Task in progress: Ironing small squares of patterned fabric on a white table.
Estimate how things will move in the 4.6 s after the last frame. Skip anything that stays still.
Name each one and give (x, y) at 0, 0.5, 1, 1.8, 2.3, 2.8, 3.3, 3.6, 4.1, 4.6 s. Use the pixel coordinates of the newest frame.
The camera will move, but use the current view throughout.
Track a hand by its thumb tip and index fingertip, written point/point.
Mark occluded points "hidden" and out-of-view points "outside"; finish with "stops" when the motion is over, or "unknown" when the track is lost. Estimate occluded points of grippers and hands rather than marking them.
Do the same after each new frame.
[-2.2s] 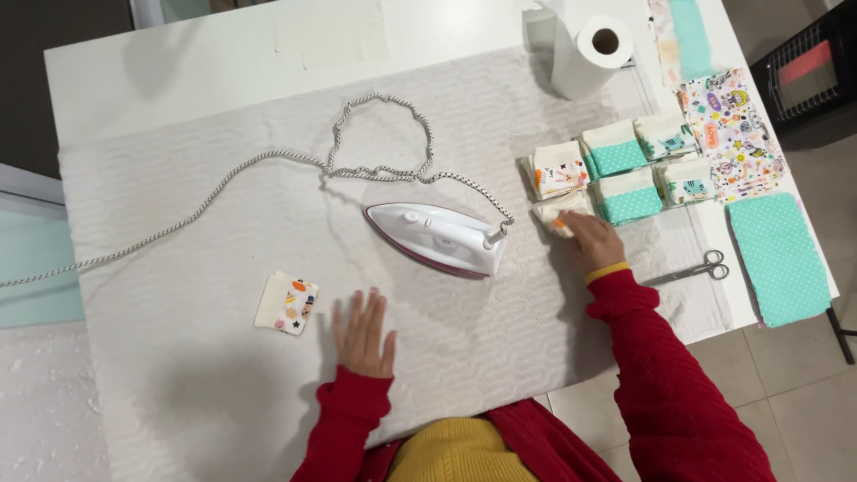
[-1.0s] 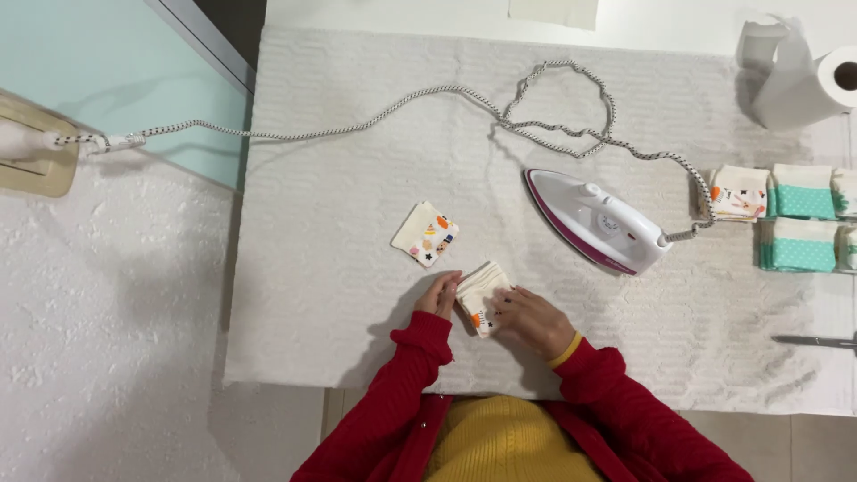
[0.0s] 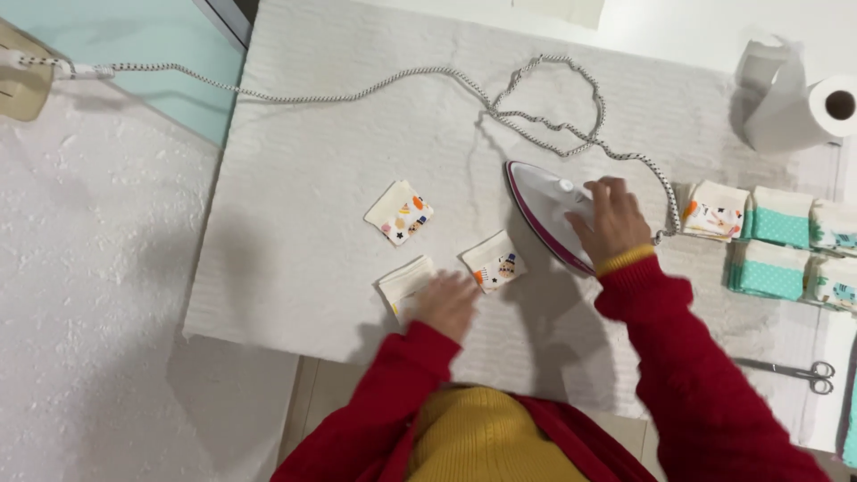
white and magenta iron: (562, 214) (513, 271) (498, 257) (498, 258) (503, 261) (503, 263) (506, 263) stops
cream fabric square with star and orange print: (398, 212) (398, 212) (398, 212) (398, 212) (403, 211) (401, 162) (400, 150) stops
cream fabric square with rainbow and sun print: hidden hidden hidden hidden hidden (401, 209) (408, 206) (392, 201) (351, 171) (333, 156)
left hand: (470, 306)/(471, 285) (462, 313)/(465, 299) (438, 308)/(450, 298) (446, 342)/(450, 347) (388, 207)/(380, 196) (389, 141)/(389, 136) (401, 213)/(387, 203) (389, 196)/(380, 168) (339, 155)/(334, 130) (294, 125)/(291, 104)
right hand: (569, 212)/(588, 188) (510, 266)/(534, 260) (494, 253)/(519, 254) (497, 252)/(522, 249) stops

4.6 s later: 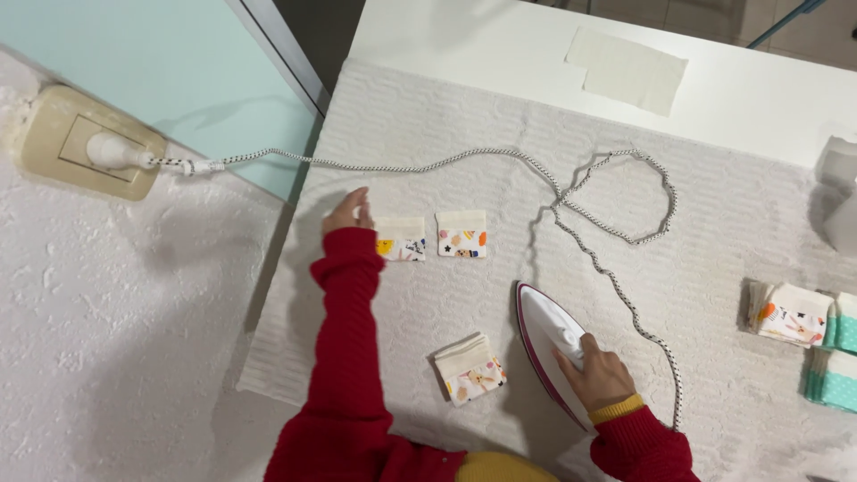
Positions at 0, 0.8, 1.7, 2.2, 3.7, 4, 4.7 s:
white and magenta iron: (557, 347) (556, 351) (553, 351) (554, 351) (572, 364) (558, 372) (551, 370)
cream fabric square with star and orange print: (462, 233) (462, 233) (469, 238) (484, 240) stops
left hand: (367, 210)/(366, 191) (444, 230)/(440, 221) (465, 221)/(451, 194) (466, 230)/(459, 218) unknown
right hand: (559, 353)/(580, 347) (558, 354)/(579, 350) (556, 355)/(577, 347) (556, 354)/(576, 346) (575, 359)/(592, 358) (559, 361)/(579, 356) (546, 356)/(569, 349)

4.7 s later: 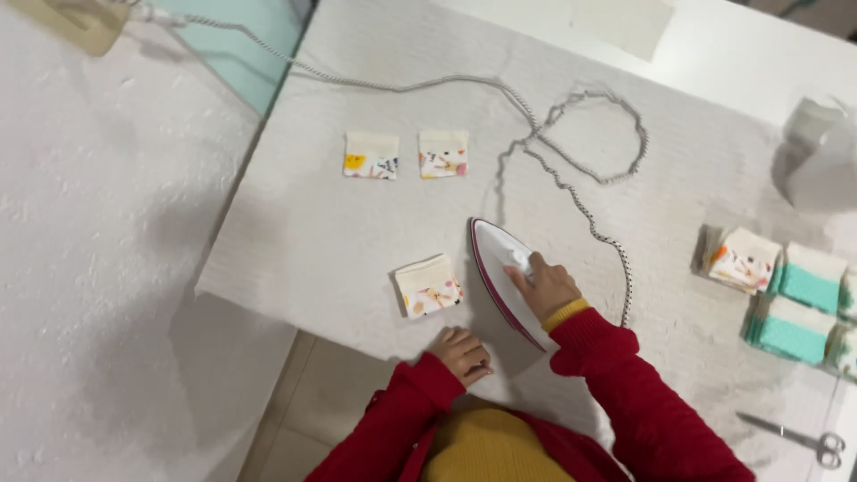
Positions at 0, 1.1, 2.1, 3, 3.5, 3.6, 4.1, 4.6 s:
white and magenta iron: (510, 278) (585, 274) (582, 276) (515, 256) (517, 269) (513, 266) (513, 266) (509, 252)
cream fabric square with hat figure and sun print: hidden (521, 273) (500, 251) stops
left hand: (488, 367)/(481, 359) (500, 269)/(488, 248) (514, 359)/(525, 352) (493, 388)/(497, 380) (397, 258)/(385, 269) (397, 257)/(388, 269) (395, 256)/(387, 264) (374, 151)/(360, 125)
right hand: (506, 263)/(530, 262) (588, 258)/(608, 269) (581, 269)/(599, 277) (513, 250)/(539, 255) (514, 257)/(540, 266) (511, 252)/(536, 264) (513, 258)/(535, 267) (508, 239)/(529, 255)

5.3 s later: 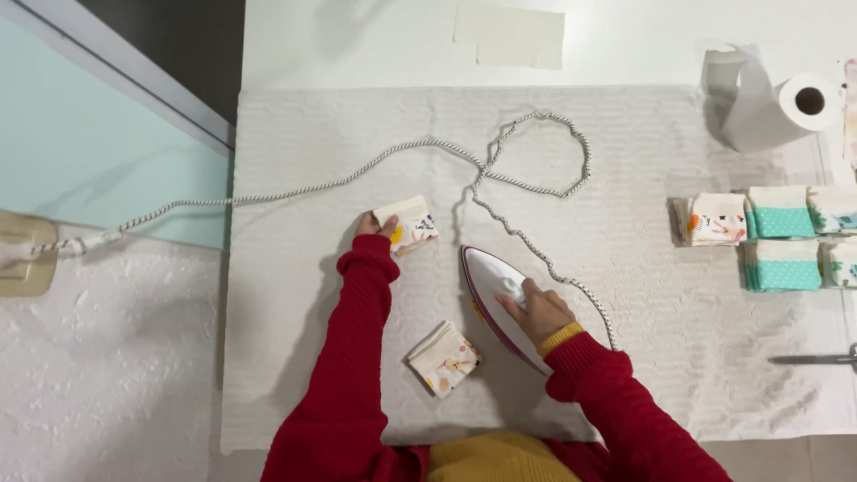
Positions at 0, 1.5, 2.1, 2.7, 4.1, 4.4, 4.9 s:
white and magenta iron: (503, 303) (502, 305) (516, 318) (517, 303) (517, 296) (477, 290) (470, 294)
left hand: (396, 217)/(385, 211) (410, 247)/(407, 245) (363, 263)/(359, 261) (425, 289)/(426, 286) (399, 289)/(412, 291) (382, 289)/(396, 287) (390, 284)/(396, 281)
right hand: (501, 298)/(526, 299) (500, 305)/(525, 305) (512, 310)/(536, 309) (510, 294)/(534, 295) (515, 304)/(533, 283) (469, 300)/(486, 280) (463, 305)/(483, 282)

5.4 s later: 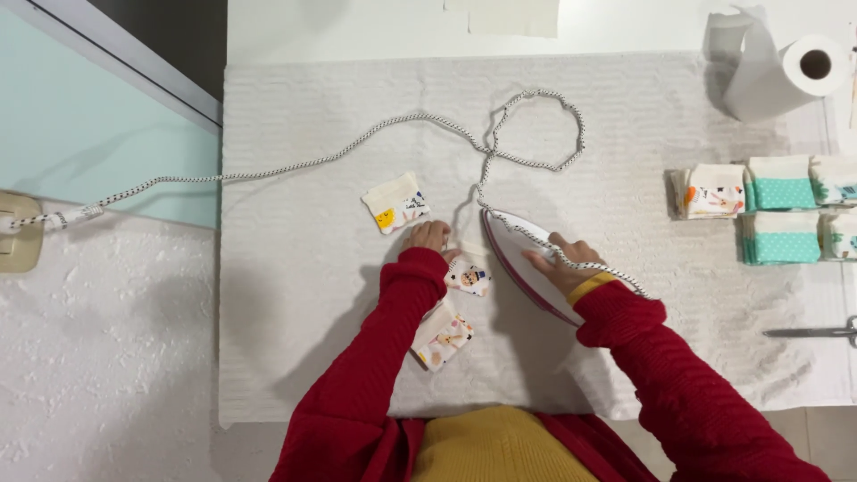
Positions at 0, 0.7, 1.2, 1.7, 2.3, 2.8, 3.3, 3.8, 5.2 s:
white and magenta iron: (533, 261) (543, 258) (549, 261) (550, 263) (535, 273) (492, 266) (490, 267) (500, 263) (476, 279)
cream fabric square with hat figure and sun print: (467, 273) (401, 203) (404, 202) (404, 202) (404, 202) (393, 192) (401, 195) (413, 188) (330, 220)
cream fabric square with peach print: hidden hidden (449, 335) (450, 335) (475, 259) (448, 266) stops
left hand: (458, 253)/(449, 236) (385, 202)/(371, 184) (444, 315)/(438, 309) (435, 335)/(428, 330) (468, 245)/(466, 222) (412, 216)/(410, 192) (423, 221)/(417, 195) (412, 197)/(417, 187) (325, 205)/(300, 202)
right hand: (536, 268)/(541, 246) (538, 250)/(563, 243) (544, 254)/(571, 247) (544, 255)/(569, 248) (536, 275)/(540, 251) (481, 263)/(506, 247) (480, 267)/(504, 250) (476, 268)/(505, 265) (472, 273)/(493, 249)

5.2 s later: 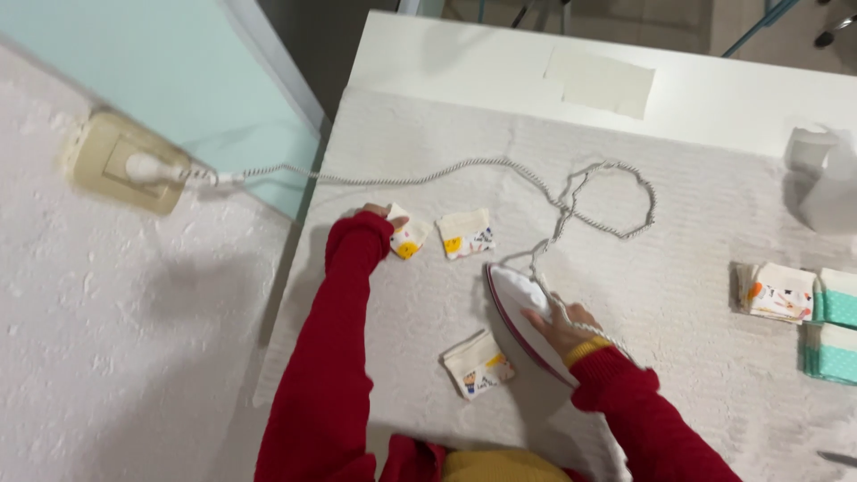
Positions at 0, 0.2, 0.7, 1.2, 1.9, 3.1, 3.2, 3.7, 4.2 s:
white and magenta iron: (530, 319) (533, 314) (533, 315) (534, 316) (537, 309) (542, 304) (544, 308) (551, 305) (551, 306)
cream fabric square with hat figure and sun print: (408, 233) (444, 222) (466, 231) (468, 229) (475, 224) (484, 223) stops
left hand: (406, 219)/(383, 212) (433, 214)/(431, 205) (461, 230)/(455, 220) (453, 233)/(449, 215) (459, 224)/(457, 210) (481, 240)/(478, 203) (476, 244)/(471, 206) (463, 267)/(466, 236) (483, 276)/(481, 272)
right hand: (529, 311)/(552, 294) (529, 314)/(556, 295) (527, 307)/(550, 294) (527, 311)/(550, 294) (530, 308)/(557, 291) (532, 302)/(557, 297) (532, 302)/(559, 292) (545, 297)/(574, 299) (542, 297)/(566, 293)

